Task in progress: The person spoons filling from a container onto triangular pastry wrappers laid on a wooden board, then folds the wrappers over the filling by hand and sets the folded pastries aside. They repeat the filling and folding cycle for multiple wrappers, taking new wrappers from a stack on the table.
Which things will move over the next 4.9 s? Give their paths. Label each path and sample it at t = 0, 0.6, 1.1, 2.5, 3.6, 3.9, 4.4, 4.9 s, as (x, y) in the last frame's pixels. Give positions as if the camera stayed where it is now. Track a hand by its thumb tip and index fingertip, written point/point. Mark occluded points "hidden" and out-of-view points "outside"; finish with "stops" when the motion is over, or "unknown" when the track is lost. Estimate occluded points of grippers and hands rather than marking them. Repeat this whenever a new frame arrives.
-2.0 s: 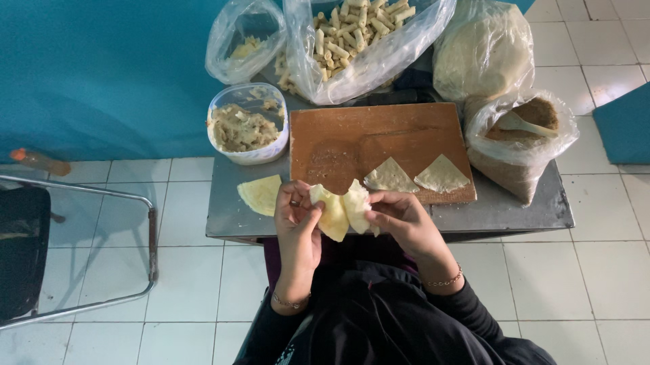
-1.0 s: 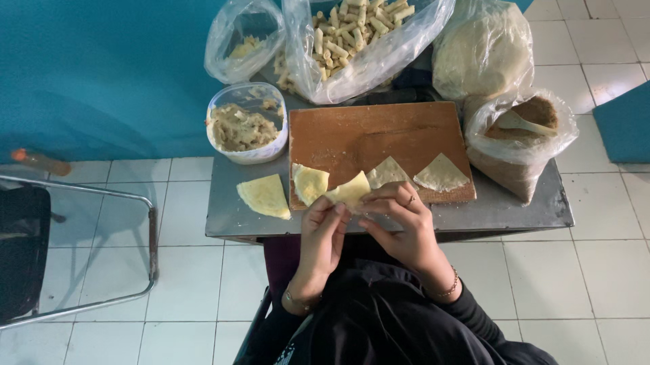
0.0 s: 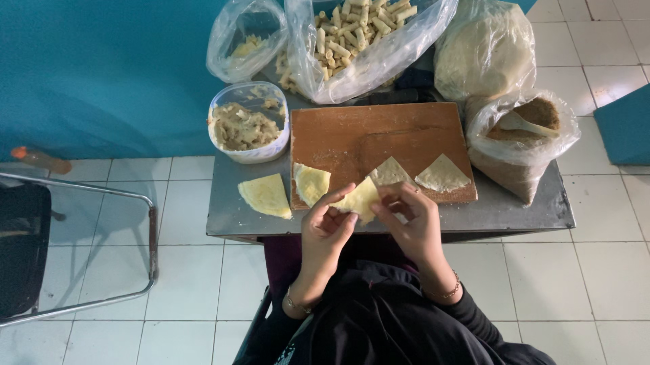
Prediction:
thin triangular pastry wrapper: (361, 200) (353, 210) (352, 214) (374, 226) (248, 46) hidden hidden hidden
thin triangular pastry wrapper: (311, 184) (311, 184) (311, 184) (311, 184) (311, 184) (311, 184) (334, 194) (373, 203)
left hand: (354, 217)/(349, 190) (362, 229)/(351, 191) (354, 225)/(348, 194) (372, 251)/(369, 254) (236, 4)/outside (296, 153)/(290, 144) (331, 201)/(325, 195) (359, 215)/(347, 185)
right hand: (374, 206)/(375, 190) (366, 216)/(367, 205) (362, 226)/(366, 210) (394, 201)/(387, 190) (417, 195)/(410, 182) (409, 199)/(400, 190) (368, 218)/(368, 200) (382, 199)/(392, 184)

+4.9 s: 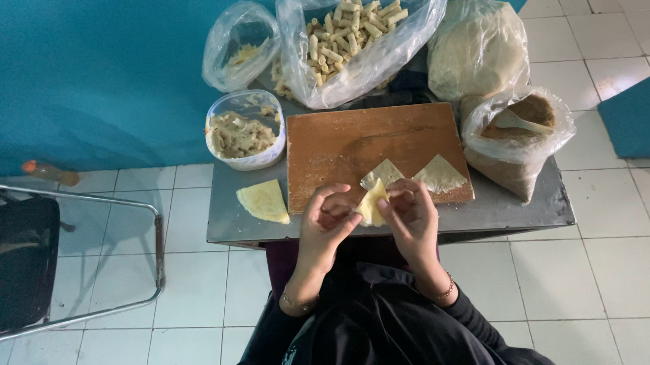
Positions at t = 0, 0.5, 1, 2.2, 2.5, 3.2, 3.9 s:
thin triangular pastry wrapper: (372, 205) (357, 206) (357, 208) (451, 185) (443, 187) (410, 194) (383, 219)
thin triangular pastry wrapper: hidden hidden hidden (359, 171) (343, 181) (330, 182) (330, 182)
left hand: (359, 217)/(346, 188) (358, 219)/(343, 201) (357, 223)/(348, 205) (342, 162)/(344, 154) (322, 180)/(325, 165) (363, 208)/(362, 193) (377, 235)/(370, 224)
right hand: (382, 201)/(391, 186) (369, 220)/(367, 211) (372, 225)/(368, 215) (484, 180)/(474, 173) (472, 180)/(465, 177) (425, 193)/(424, 192) (384, 251)/(389, 225)

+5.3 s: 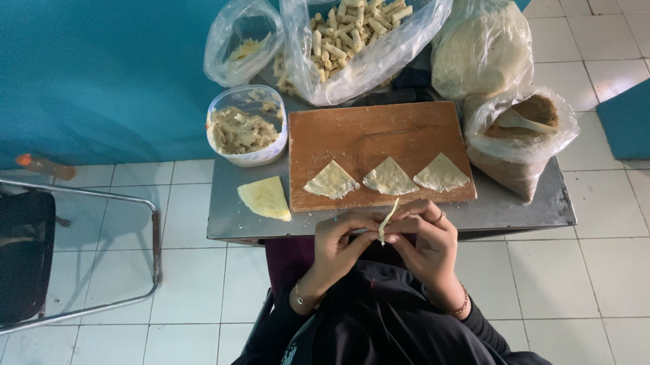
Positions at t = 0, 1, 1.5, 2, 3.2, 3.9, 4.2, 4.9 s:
thin triangular pastry wrapper: (386, 222) (380, 223) (378, 226) (381, 224) (366, 210) (383, 212) (395, 204) (390, 222)
thin triangular pastry wrapper: hidden hidden hidden hidden hidden hidden (362, 209) (365, 142)
left hand: (377, 233)/(378, 227) (373, 232)/(373, 228) (363, 227)/(366, 227) (374, 224)/(370, 226) (363, 216)/(349, 206) (352, 207)/(345, 203) (344, 206)/(336, 201) (358, 122)/(357, 115)
right hand: (382, 236)/(389, 229) (384, 226)/(388, 223) (386, 224)/(388, 222) (392, 220)/(391, 217) (361, 231)/(373, 203) (410, 202)/(405, 199) (427, 197)/(421, 192) (392, 214)/(399, 214)

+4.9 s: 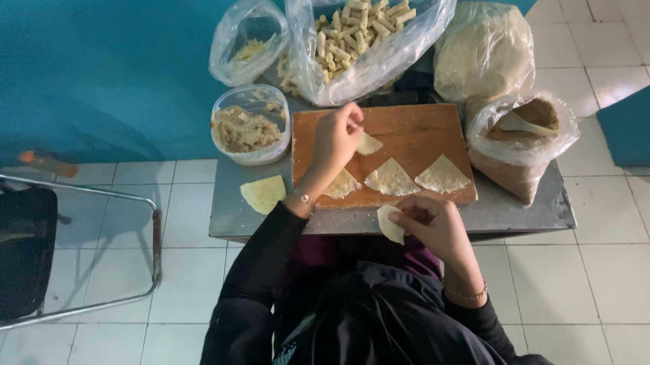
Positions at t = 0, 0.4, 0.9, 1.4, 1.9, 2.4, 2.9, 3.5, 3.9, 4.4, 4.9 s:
thin triangular pastry wrapper: (391, 223) (402, 209) (401, 207) (411, 123) (410, 135) (403, 133) (406, 134) (412, 136) stops
thin triangular pastry wrapper: (367, 143) (365, 141) (355, 138) (345, 137) (340, 137) stops
left hand: (360, 124)/(359, 116) (363, 124)/(361, 114) (341, 128)/(342, 120) (332, 130)/(331, 120) (310, 160)/(306, 152) (253, 187)/(243, 177) (273, 193)/(261, 180) (244, 177)/(244, 174) (247, 177)/(248, 172) (288, 186)/(289, 180) (332, 206)/(336, 194)
right hand: (393, 215)/(399, 215) (407, 204)/(408, 201) (407, 202)/(410, 200) (411, 125)/(419, 128) (419, 120)/(427, 114) (407, 145)/(403, 137) (368, 145)/(360, 134) (228, 141)/(228, 130) (229, 140)/(228, 134) (323, 140)/(319, 108) (368, 185)/(346, 161)

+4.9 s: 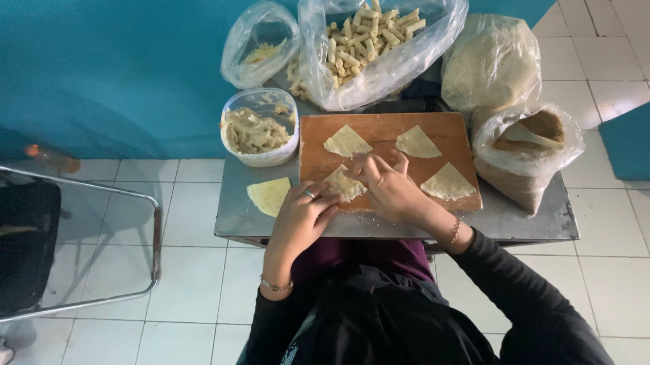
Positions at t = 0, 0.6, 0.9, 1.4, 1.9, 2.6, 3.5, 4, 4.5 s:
left hand: (336, 209)/(340, 198) (336, 209)/(342, 196) (334, 211)/(341, 197) (335, 211)/(342, 195) (334, 213)/(343, 195) (395, 217)/(395, 194) (395, 213)/(396, 191) (413, 213)/(409, 188) (438, 221)/(442, 193)
right hand: (372, 190)/(350, 166) (367, 198)/(353, 174) (355, 211)/(348, 186) (359, 202)/(356, 175) (350, 203)/(345, 177) (407, 205)/(405, 179) (405, 209)/(396, 178) (453, 195)/(454, 158) (465, 199)/(470, 174)

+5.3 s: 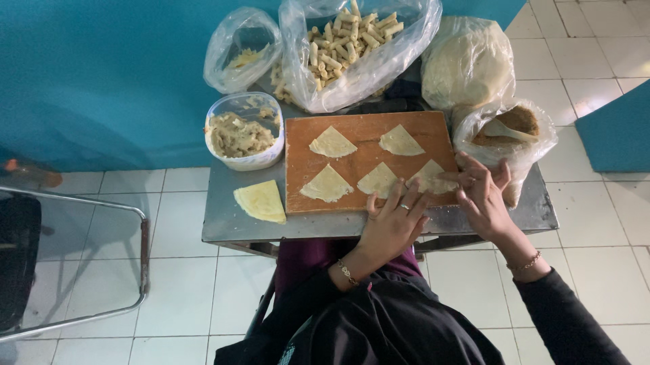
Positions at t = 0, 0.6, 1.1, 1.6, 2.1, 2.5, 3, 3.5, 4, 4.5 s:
left hand: (425, 218)/(428, 191) (426, 220)/(428, 190) (420, 203)/(410, 187) (382, 162)/(387, 152) (379, 160)/(391, 154) stops
right hand: (459, 189)/(462, 169) (459, 186)/(461, 160) (414, 151)/(404, 123) (413, 157)/(399, 148) (415, 156)/(405, 129) (406, 161)/(397, 132) (416, 143)/(417, 125) (419, 144)/(413, 118) (418, 139)/(421, 101) (422, 147)/(420, 114)

